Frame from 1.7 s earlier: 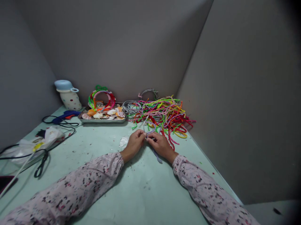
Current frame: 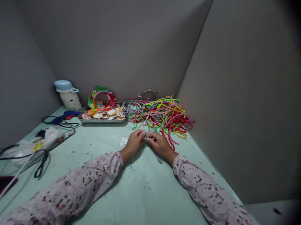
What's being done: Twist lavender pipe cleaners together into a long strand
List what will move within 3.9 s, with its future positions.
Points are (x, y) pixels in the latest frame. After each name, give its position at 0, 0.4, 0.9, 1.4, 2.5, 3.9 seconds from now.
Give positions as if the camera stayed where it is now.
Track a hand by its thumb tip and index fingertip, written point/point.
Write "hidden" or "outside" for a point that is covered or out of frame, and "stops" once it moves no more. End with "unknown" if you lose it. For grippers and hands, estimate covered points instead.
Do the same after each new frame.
right hand: (148, 139)/(146, 139) (148, 139)/(146, 138) (147, 139)/(146, 139) (148, 139)/(147, 138) (148, 138)/(147, 139) (150, 133)/(148, 132)

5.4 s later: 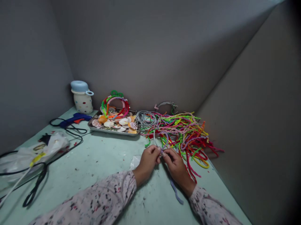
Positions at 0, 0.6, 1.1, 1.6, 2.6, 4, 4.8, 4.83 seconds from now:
lavender pipe cleaner strand: (162, 152) (161, 154) (162, 154) (161, 155) (162, 156) (163, 159) (169, 161) (169, 161)
left hand: (161, 147)/(160, 155) (162, 151)/(160, 158) (162, 150)/(160, 157) (162, 151)/(160, 158) (162, 152)/(160, 160) (163, 154)/(160, 161) (170, 163)/(168, 162) (169, 162)/(168, 162)
right hand: (164, 153)/(162, 156) (164, 156)/(161, 155) (164, 156)/(162, 155) (164, 157)/(162, 155) (165, 158)/(163, 158) (166, 161)/(163, 159) (170, 164)/(168, 163) (170, 163)/(167, 163)

